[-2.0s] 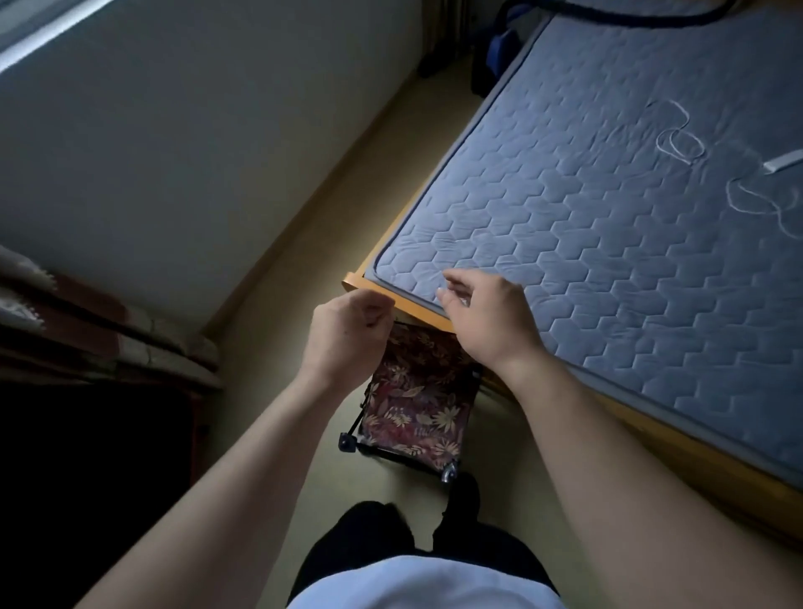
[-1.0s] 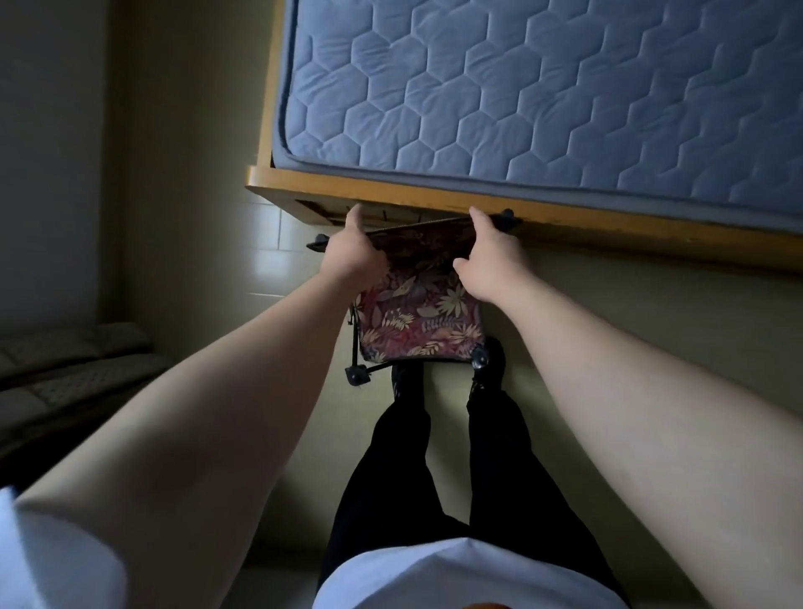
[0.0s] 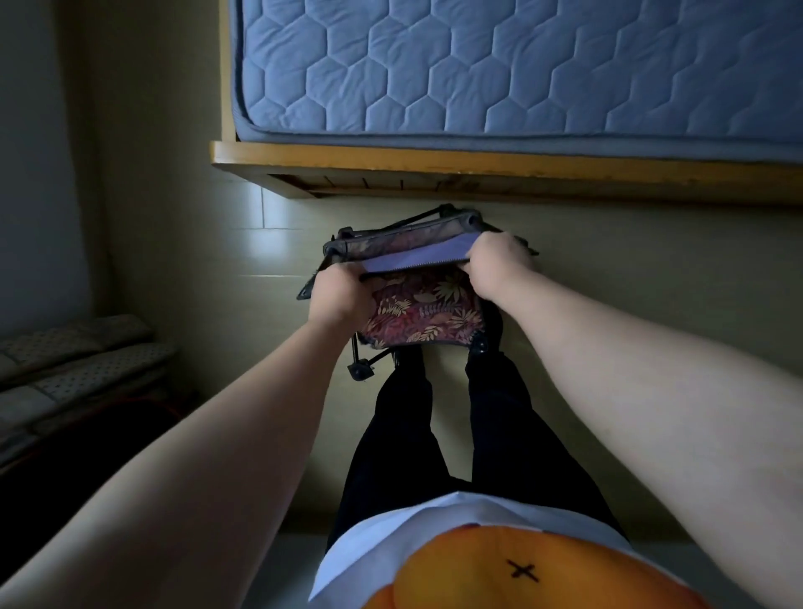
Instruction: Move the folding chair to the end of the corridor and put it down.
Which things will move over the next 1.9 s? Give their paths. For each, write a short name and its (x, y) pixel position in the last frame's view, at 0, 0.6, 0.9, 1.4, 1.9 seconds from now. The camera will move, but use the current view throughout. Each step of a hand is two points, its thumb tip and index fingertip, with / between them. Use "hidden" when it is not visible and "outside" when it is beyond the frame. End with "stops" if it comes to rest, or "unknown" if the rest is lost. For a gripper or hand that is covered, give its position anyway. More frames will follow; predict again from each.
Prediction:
floral folding chair with blue back: (418, 289) (483, 335) (570, 391) (777, 486) outside
left hand: (371, 277)/(370, 275) (479, 321)/(454, 317) (603, 378)/(569, 390) outside outside
right hand: (478, 272)/(479, 265) (598, 367)/(602, 365) (788, 461)/(771, 449) outside outside

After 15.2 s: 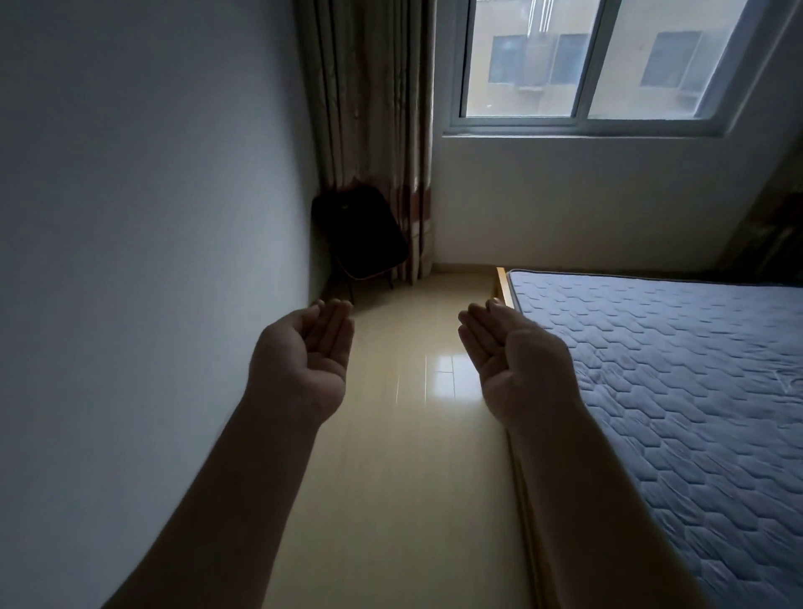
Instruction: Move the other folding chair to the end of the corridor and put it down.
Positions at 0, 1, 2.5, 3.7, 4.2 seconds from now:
left hand: (324, 313)/(334, 303) (417, 161)/(419, 156) (367, 150)/(370, 152) (364, 181)/(365, 185) (384, 184)/(379, 189)
right hand: (486, 309)/(478, 304) (476, 159)/(472, 162) (382, 146)/(380, 149) (371, 185)/(368, 187) (371, 187)/(374, 181)

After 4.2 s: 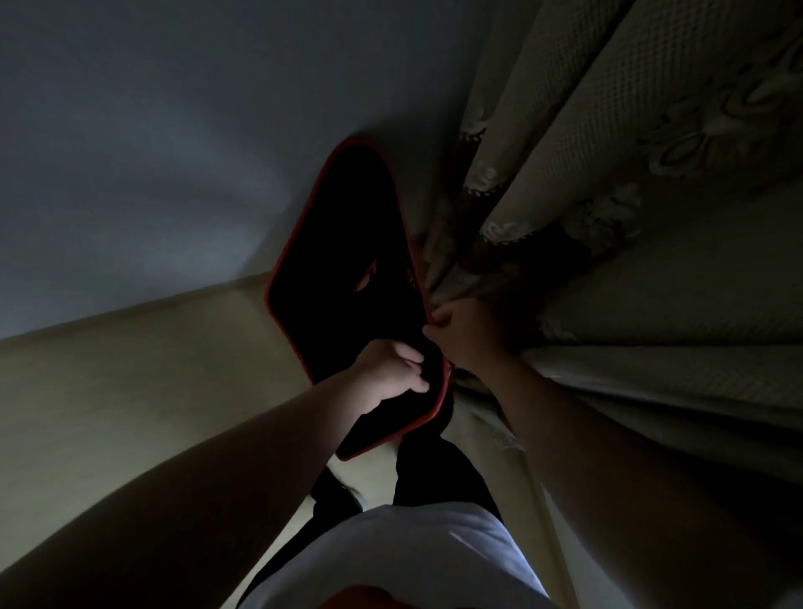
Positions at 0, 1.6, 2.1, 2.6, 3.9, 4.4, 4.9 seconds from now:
black folding chair with red trim: (355, 299) (287, 335) (287, 345) (217, 401) outside outside outside
left hand: (428, 392)/(424, 368) (173, 428)/(139, 450) (204, 449)/(175, 448) (78, 605)/(32, 599) unknown
right hand: (427, 328)/(443, 339) (325, 288)/(358, 277) (353, 278)/(368, 263) (255, 345)/(269, 281) outside unknown

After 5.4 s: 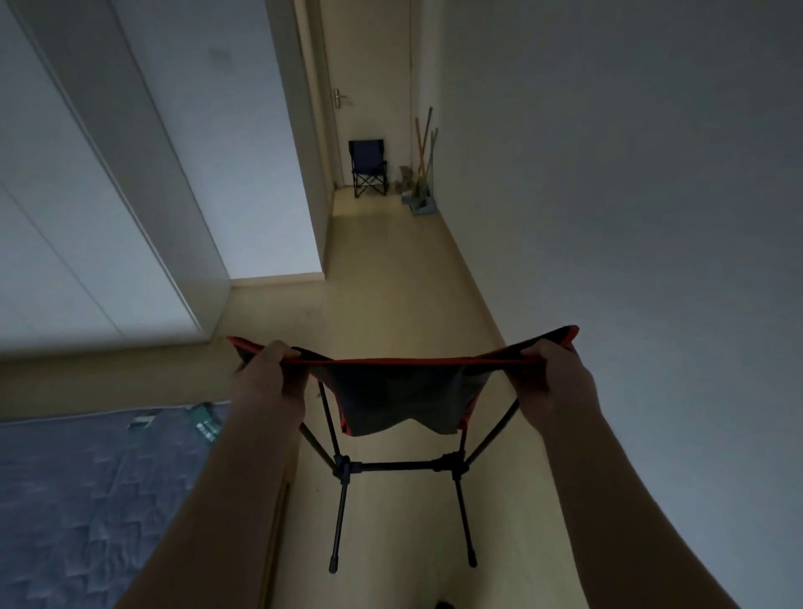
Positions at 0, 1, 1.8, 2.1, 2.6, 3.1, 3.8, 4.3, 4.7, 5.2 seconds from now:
black folding chair with red trim: (404, 392) (383, 199) (381, 147) (372, 135) (368, 124) (367, 115) (363, 109) (369, 118) (369, 130) (368, 136)
left hand: (297, 356)/(287, 351) (338, 187)/(333, 178) (348, 141)/(345, 137) (343, 129)/(340, 125) (344, 120)/(341, 116) (345, 111)/(344, 106) (345, 103)/(344, 104) (352, 117)/(348, 121) (352, 124)/(348, 132) (350, 135)/(347, 139)
right hand: (519, 359)/(534, 341) (439, 189)/(446, 184) (417, 138)/(421, 134) (405, 126)/(409, 121) (396, 119)/(398, 116) (391, 110)/(394, 109) (385, 107)/(390, 107) (387, 118)/(389, 117) (387, 132)/(391, 136) (388, 137)/(391, 141)

